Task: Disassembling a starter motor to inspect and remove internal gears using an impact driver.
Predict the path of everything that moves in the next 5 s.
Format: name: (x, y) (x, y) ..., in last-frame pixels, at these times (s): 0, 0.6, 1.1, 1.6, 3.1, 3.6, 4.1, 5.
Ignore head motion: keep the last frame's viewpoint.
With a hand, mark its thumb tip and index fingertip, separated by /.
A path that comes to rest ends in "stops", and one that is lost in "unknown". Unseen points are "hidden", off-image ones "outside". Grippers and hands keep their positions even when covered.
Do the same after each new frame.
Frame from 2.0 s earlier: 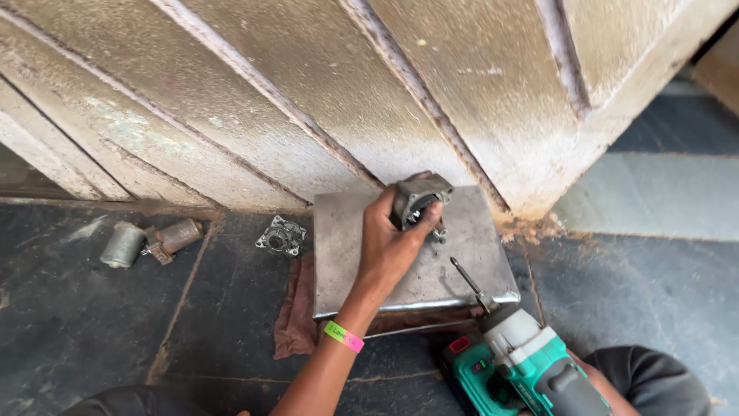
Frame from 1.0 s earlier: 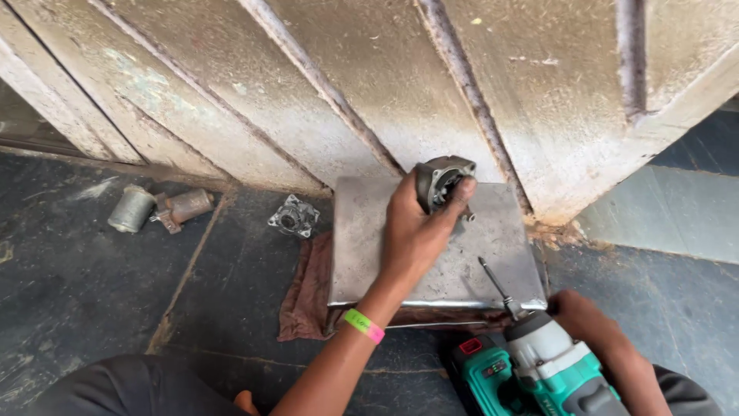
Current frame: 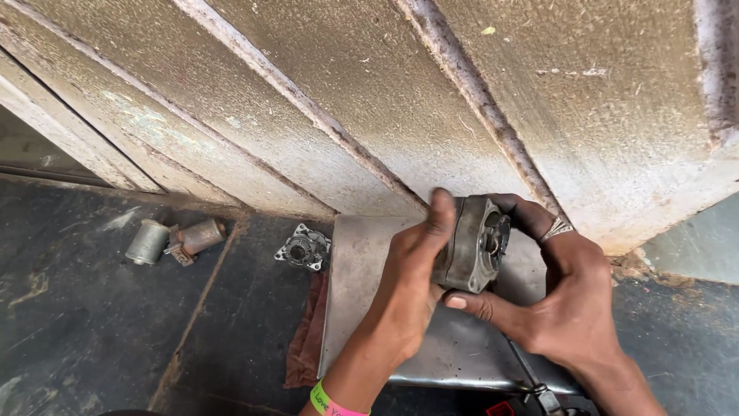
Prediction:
starter motor gear housing: (473, 243) (479, 252) (494, 246) (500, 248) (415, 224) (451, 209) (487, 265) (471, 267)
flanged metal end cover: (304, 247) (304, 247) (304, 247) (304, 247) (304, 247) (304, 247) (280, 263) (527, 215)
left hand: (434, 206)/(469, 244) (460, 217)/(488, 238) (499, 259)/(502, 254) (522, 307)/(496, 219) (375, 194)/(461, 208) (446, 223)/(477, 230) (514, 308)/(494, 234) (491, 326)/(480, 249)
right hand: (454, 305)/(496, 204) (476, 298)/(492, 208) (513, 254)/(503, 208) (530, 287)/(512, 212) (646, 225)/(629, 221) (316, 263)/(328, 223) (290, 294)/(304, 265) (507, 284)/(524, 176)

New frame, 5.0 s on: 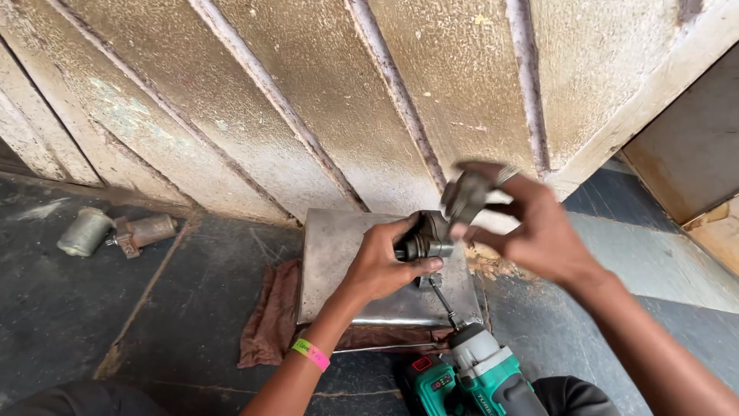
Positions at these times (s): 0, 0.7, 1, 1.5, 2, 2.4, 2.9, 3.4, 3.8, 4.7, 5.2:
starter motor gear housing: (428, 237) (418, 223) (410, 217) (418, 219) (428, 230) (419, 233) (424, 240) (436, 215) (429, 222) (434, 229) (433, 233)
flanged metal end cover: (468, 196) (495, 182) (460, 203) (530, 139) (478, 200) (465, 218) (496, 201) (495, 216) (482, 222) (496, 214) (500, 226)
left hand: (441, 270)/(433, 227) (432, 256)/(414, 195) (429, 251)/(410, 191) (432, 255)/(415, 194) (439, 268)/(422, 193) (433, 268)/(418, 188) (433, 272)/(421, 195) (428, 198)/(424, 199) (423, 196)/(390, 199) (456, 269)/(420, 202) (450, 279)/(425, 211)
right hand: (462, 225)/(470, 173) (474, 234)/(478, 187) (478, 223)/(482, 190) (480, 210)/(492, 166) (487, 225)/(497, 207) (490, 234)/(496, 228) (482, 242)/(481, 204) (530, 218)/(485, 195) (499, 226)/(466, 213) (533, 215)/(486, 203) (495, 240)/(504, 201)

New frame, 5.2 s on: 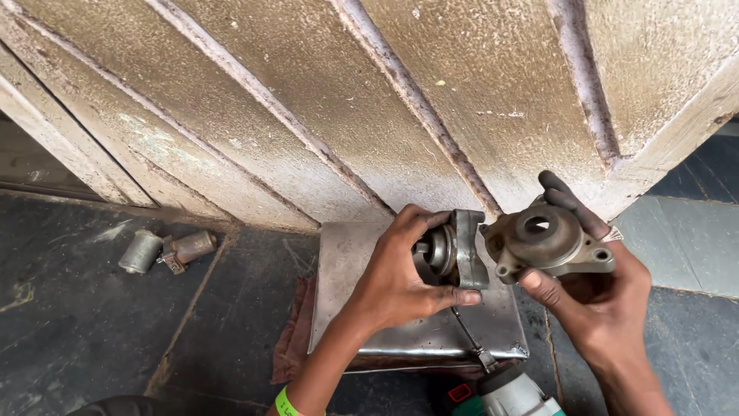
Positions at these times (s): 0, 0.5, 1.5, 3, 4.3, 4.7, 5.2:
starter motor gear housing: (458, 248) (436, 241) (443, 256) (426, 239) (412, 238) (425, 247) (430, 247)
flanged metal end cover: (543, 242) (528, 244) (645, 142) (506, 229) (493, 250) (507, 239) (401, 249)
left hand: (480, 310)/(450, 220) (462, 306)/(433, 209) (449, 318)/(431, 219) (430, 262)/(428, 209) (422, 253)/(414, 200) (420, 253)/(420, 206) (444, 285)/(459, 243)
right hand: (531, 265)/(549, 207) (517, 289)/(538, 207) (536, 236)/(578, 168) (482, 264)/(510, 190) (486, 278)/(497, 230) (553, 233)/(515, 213) (468, 246)/(456, 225)

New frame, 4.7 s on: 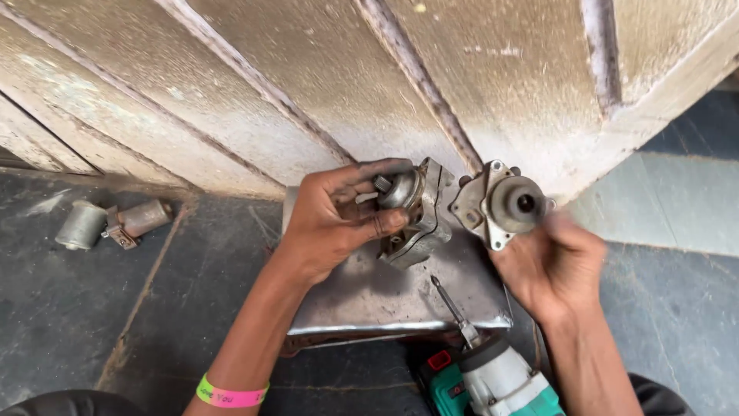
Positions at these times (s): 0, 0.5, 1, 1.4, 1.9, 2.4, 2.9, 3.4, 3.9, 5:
starter motor gear housing: (413, 213) (419, 213) (425, 214) (429, 222) (421, 226) (438, 215) (423, 203) (447, 187) (459, 197) (417, 200)
flanged metal end cover: (503, 205) (386, 217) (531, 201) (538, 201) (646, 159) (684, 194) (499, 235) (470, 265) (499, 269) (585, 203)
left hand: (408, 220)/(409, 167) (436, 255)/(454, 208) (426, 239)/(427, 186) (433, 245)/(439, 191) (417, 239)/(424, 188) (422, 223)/(426, 170) (413, 184)/(410, 159) (436, 172)/(417, 163) (453, 195)/(432, 181) (422, 207)/(411, 164)
right hand: (556, 196)/(513, 175) (460, 212)/(445, 190) (511, 229)/(563, 138) (538, 227)/(612, 169) (589, 202)/(673, 140) (551, 215)/(631, 158) (523, 238)/(518, 174) (464, 233)/(456, 215) (504, 206)/(478, 224) (581, 222)/(658, 153)

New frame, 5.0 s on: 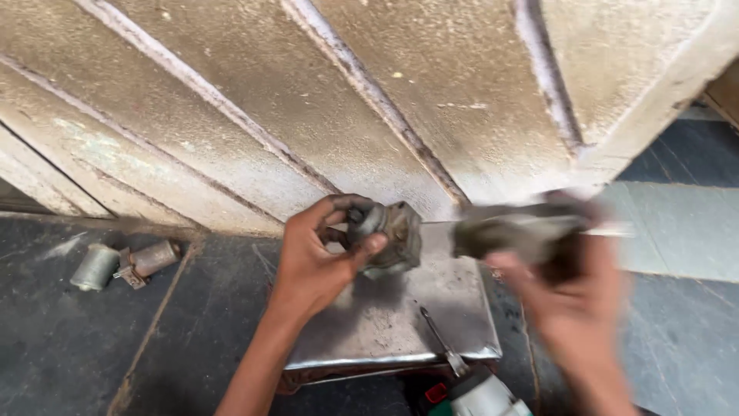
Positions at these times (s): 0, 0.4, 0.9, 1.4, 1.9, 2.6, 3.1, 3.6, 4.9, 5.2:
starter motor gear housing: (387, 236) (371, 243) (398, 248) (394, 256) (400, 253) (397, 250) (407, 255) (416, 254) (409, 277) (409, 277)
flanged metal end cover: (516, 236) (553, 231) (562, 252) (547, 243) (495, 238) (531, 237) (525, 316) (552, 229) hidden hidden
gear housing cover with brass bushing: hidden hidden hidden hidden hidden hidden hidden hidden (350, 200) (351, 230)
left hand: (391, 242)/(381, 205) (386, 245)/(360, 201) (399, 266)/(382, 221) (400, 266)/(377, 215) (420, 265)/(374, 216) (405, 295)/(387, 204) (419, 302)/(401, 219) (428, 296)/(402, 207) (338, 195)/(365, 204) (340, 204)/(351, 220)
right hand: (512, 252)/(568, 194) (525, 247)/(579, 202) (479, 274)/(530, 205) (509, 264)/(576, 213) (537, 218)/(530, 209) (544, 219)/(551, 206) (508, 302)/(511, 290) (532, 233)/(564, 212) (521, 320)/(519, 299) (501, 249)/(509, 231)

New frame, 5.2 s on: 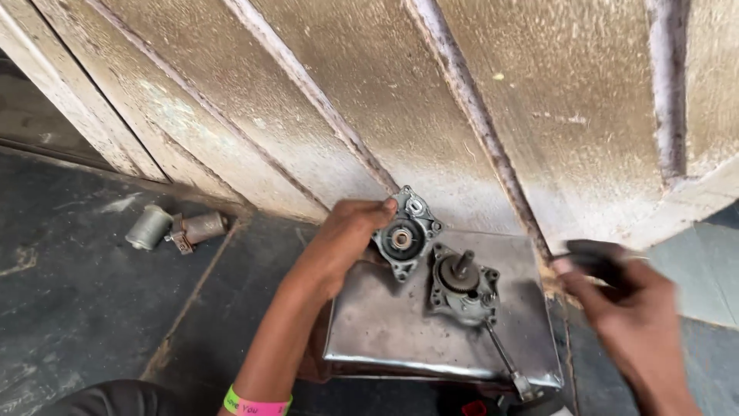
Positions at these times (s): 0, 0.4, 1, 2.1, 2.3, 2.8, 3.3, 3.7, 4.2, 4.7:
starter motor gear housing: (464, 291) (458, 288) (464, 288) (462, 284) (462, 288) (461, 278) (494, 263) (494, 278) (438, 236) (473, 267)
gear housing cover with brass bushing: (405, 235) (394, 249) (398, 252) (396, 250) (395, 255) stops
dark gear with shaft: (460, 272) (454, 268) (461, 269) (457, 264) (458, 268) (458, 264) (504, 239) (509, 256) (715, 222) (596, 257)
left hand: (396, 206)/(401, 223) (394, 217)/(392, 222) (394, 220)/(396, 236) (406, 242)/(403, 226) (407, 236)/(407, 220) (439, 230)/(431, 215) (452, 217)/(507, 244) (472, 226)/(517, 267) (443, 204)/(460, 234) (428, 221)/(485, 229)
right hand: (557, 275)/(566, 257) (460, 283)/(460, 252) (475, 278)/(472, 256) (505, 274)/(506, 236) (488, 294)/(491, 251) (449, 324)/(476, 255) (486, 311)/(517, 229) (544, 267)/(538, 237) outside/(717, 228) (641, 253)/(613, 252)

